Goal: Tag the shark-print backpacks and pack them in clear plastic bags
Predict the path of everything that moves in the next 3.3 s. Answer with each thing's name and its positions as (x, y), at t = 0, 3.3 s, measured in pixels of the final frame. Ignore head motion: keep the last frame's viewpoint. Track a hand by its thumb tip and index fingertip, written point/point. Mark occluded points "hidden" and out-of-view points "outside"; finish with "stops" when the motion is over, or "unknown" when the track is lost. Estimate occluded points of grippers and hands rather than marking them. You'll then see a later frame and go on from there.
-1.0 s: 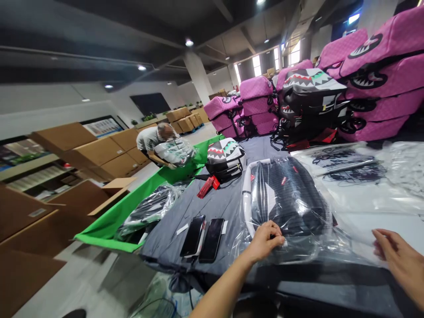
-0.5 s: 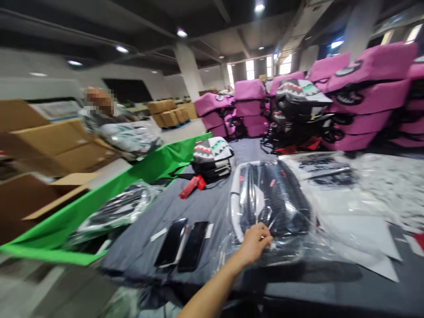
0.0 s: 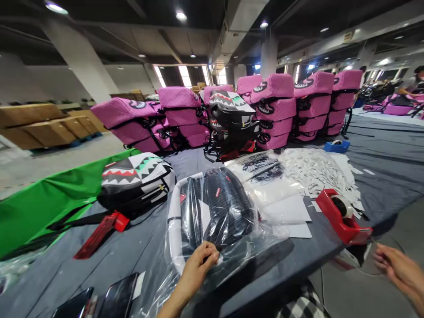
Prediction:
left hand: (218, 251)/(214, 266) (196, 266)/(194, 271)
right hand: (369, 239)/(379, 247) (191, 275)/(202, 264)

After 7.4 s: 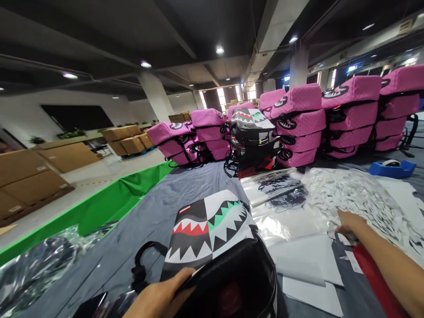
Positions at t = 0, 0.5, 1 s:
black and white shark-print backpack: (215, 252) (206, 272) (194, 298)
right hand: (337, 224)/(339, 217) (329, 200)/(335, 210) (218, 316)/(211, 294)

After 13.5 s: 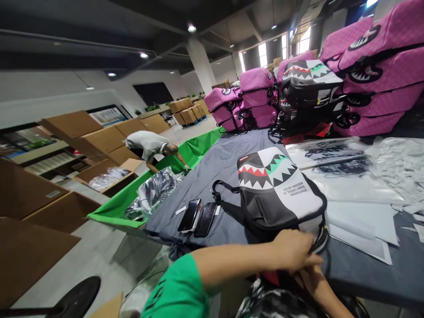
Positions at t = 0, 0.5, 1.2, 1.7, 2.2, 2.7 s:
black and white shark-print backpack: (278, 193) (268, 188) (264, 186) stops
white tissue paper sheet: hidden hidden (347, 231) (349, 234) (339, 215) (325, 259)
left hand: (320, 258)/(308, 250) (281, 242)/(277, 241) (263, 240)/(263, 240) (298, 280)/(302, 279) (323, 282)/(326, 278) (312, 251)/(321, 258)
right hand: (289, 256)/(289, 273) (281, 248)/(277, 254) (342, 213)/(349, 212) (344, 226)/(346, 228) (352, 212)/(356, 218) (320, 273)/(312, 257)

